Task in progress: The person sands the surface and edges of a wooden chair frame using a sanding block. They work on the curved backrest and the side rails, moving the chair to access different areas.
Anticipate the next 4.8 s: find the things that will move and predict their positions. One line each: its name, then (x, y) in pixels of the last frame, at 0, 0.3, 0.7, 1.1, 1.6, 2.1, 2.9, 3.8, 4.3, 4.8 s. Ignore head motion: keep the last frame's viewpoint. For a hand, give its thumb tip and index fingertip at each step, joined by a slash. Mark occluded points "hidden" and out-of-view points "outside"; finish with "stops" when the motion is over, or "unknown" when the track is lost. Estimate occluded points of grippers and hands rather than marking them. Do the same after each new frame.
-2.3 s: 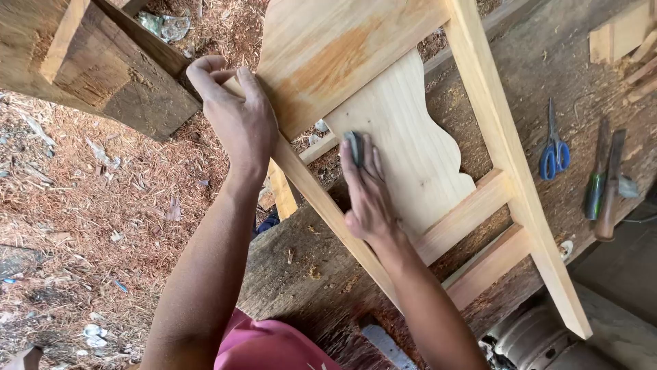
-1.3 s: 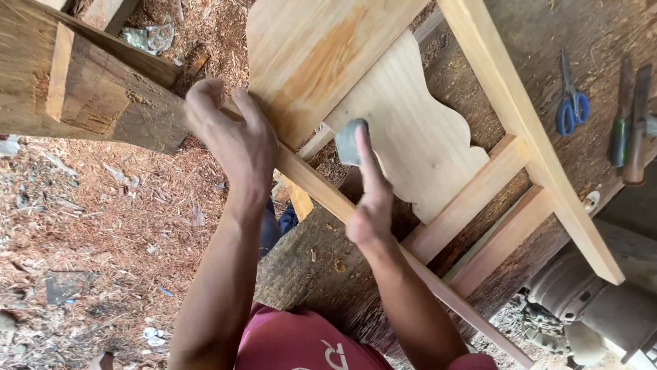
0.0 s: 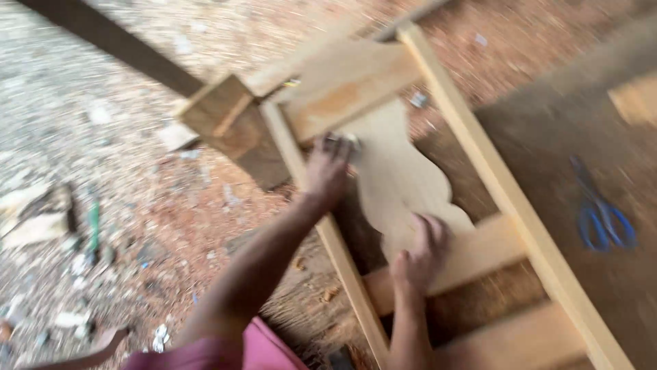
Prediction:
gray sanding block: (347, 143) (347, 147) (342, 143) (348, 161) (342, 153) (335, 134) (332, 152) (366, 185) (372, 182) (376, 180)
left hand: (342, 162)/(350, 144) (336, 161)/(342, 147) (347, 163)/(352, 138) (364, 169)/(359, 152) (354, 162)/(349, 149) (348, 144)/(346, 133) (349, 156)/(345, 146) (375, 195)/(374, 174) (386, 195)/(385, 177) (390, 191)/(390, 175)

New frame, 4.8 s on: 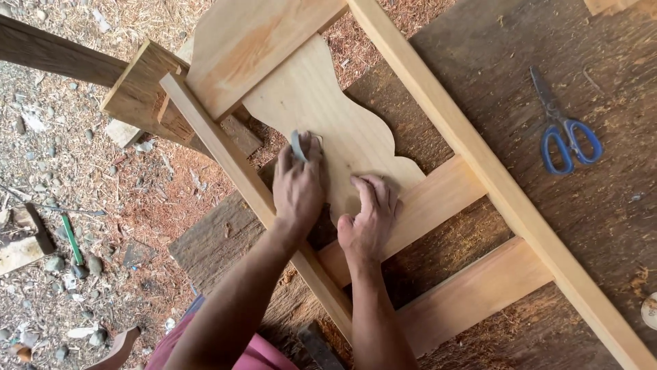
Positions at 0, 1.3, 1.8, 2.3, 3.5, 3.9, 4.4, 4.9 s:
gray sanding block: (302, 145) (289, 113) (276, 91) (284, 73) (300, 77) (307, 80) (309, 50) (316, 57)
left hand: (320, 154)/(318, 135) (303, 128)/(304, 111) (292, 111)/(294, 91) (307, 77)/(295, 63) (317, 93)/(315, 76) (324, 98)/(320, 81) (324, 71)/(319, 50) (327, 83)/(329, 71)

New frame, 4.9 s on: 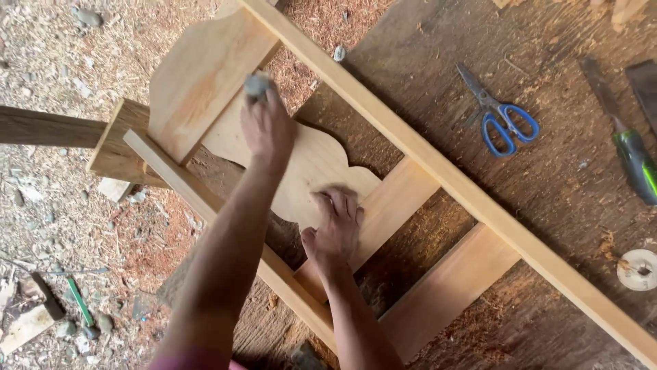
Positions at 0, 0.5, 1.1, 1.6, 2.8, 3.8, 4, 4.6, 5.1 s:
gray sanding block: (257, 86) (274, 120) (256, 101) (248, 80) (269, 248) (176, 118) (228, 50) (236, 49) (236, 55)
wooden chair back frame: (328, 189) (331, 191) (327, 188) (328, 188) (290, 193) (247, 135) (251, 134) (259, 148) (299, 175)
left hand: (272, 108)/(272, 96) (291, 140)/(284, 120) (278, 111)/(266, 95) (264, 94)/(261, 83) (271, 247)/(284, 245) (128, 75)/(135, 45) (122, 70)/(138, 50) (116, 65)/(132, 46) (139, 87)/(152, 69)
right hand: (312, 233)/(311, 197) (313, 233)/(312, 198) (313, 233)/(311, 197) (315, 232)/(312, 198) (285, 315)/(267, 261) (149, 142)/(162, 87) (215, 72)/(216, 16) (216, 76)/(224, 15) (206, 76)/(228, 22)

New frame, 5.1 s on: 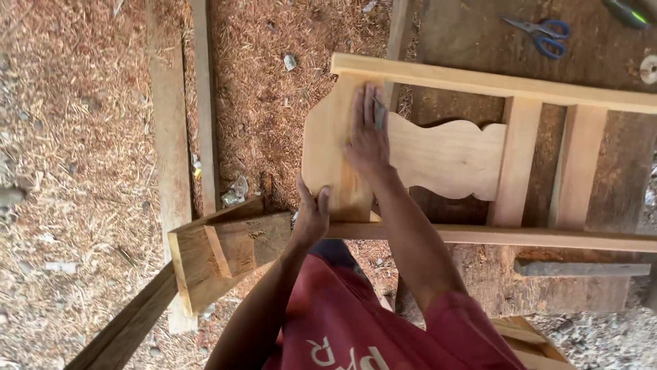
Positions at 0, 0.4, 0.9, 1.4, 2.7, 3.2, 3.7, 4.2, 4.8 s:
gray sanding block: (379, 111) (379, 176) (399, 92) outside (449, 62) (457, 48) (442, 51) (447, 67) (371, 158)
wooden chair back frame: (467, 159) (463, 162) (477, 144) stops
left hand: (328, 187)/(303, 170) (318, 166)/(309, 155) (342, 86)/(340, 73) outside (439, 49)/(438, 70) (426, 47)/(426, 57) (424, 45)/(427, 55) (438, 50)/(442, 65) (435, 57)/(427, 44)
right hand: (350, 144)/(360, 92) (348, 206)/(366, 145) (427, 103)/(406, 87) (366, 15)/(369, 12) (415, 63)/(441, 55) outside/(486, 30) outside/(453, 53) (442, 14)/(451, 43) (376, 95)/(372, 162)

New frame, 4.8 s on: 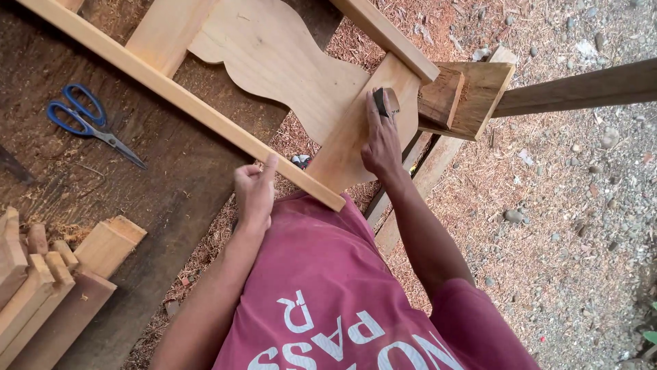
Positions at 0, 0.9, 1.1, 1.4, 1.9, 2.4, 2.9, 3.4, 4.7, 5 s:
gray sanding block: (385, 102) (386, 80) (340, 159) (390, 75) (380, 72) (393, 65) (382, 82) (363, 113) (367, 92) (360, 113)
left hand: (274, 155)/(260, 168) (290, 160)/(291, 167) stops
right hand: (357, 153)/(371, 96) (363, 115)/(380, 64) (309, 202)/(330, 149) (369, 101)/(387, 58) (360, 105)/(374, 55) (367, 102)/(385, 50) (348, 125)/(374, 77) (334, 143)/(356, 96) (330, 128)/(360, 80) (335, 139)/(354, 95)

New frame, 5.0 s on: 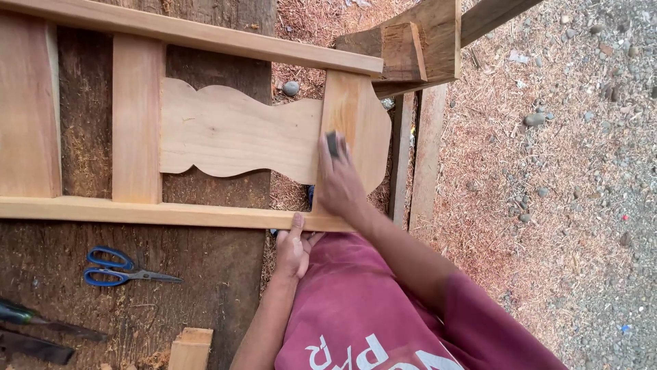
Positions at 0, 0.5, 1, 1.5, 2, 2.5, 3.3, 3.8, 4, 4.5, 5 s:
gray sanding block: (334, 145) (344, 109) (356, 97) (368, 139) (369, 141) (372, 130) (364, 127) (359, 104) (350, 79) (349, 83) (349, 93)
wooden chair back frame: (200, 128) (198, 129) (202, 128) (206, 119) (210, 117) (213, 115) (214, 111) (212, 111) (209, 107) (201, 101) (200, 115)
left hand: (300, 212)/(303, 216) (297, 214)/(298, 215) (299, 211)/(304, 222) (336, 129)/(309, 95) (341, 91)/(320, 101) (340, 78)/(322, 97) (324, 74)/(318, 99) (326, 76)/(318, 99) (324, 76)/(319, 92) (339, 14)/(326, 21) (345, 26)/(322, 50)
right hand: (325, 179)/(320, 133) (329, 152)/(335, 100) (340, 138)/(346, 90) (354, 183)/(360, 130) (358, 179)/(359, 129) (358, 166)/(363, 118) (351, 170)/(356, 116) (350, 133)/(348, 97) (340, 112)/(340, 77) (356, 109)/(338, 81) (344, 126)/(340, 88)

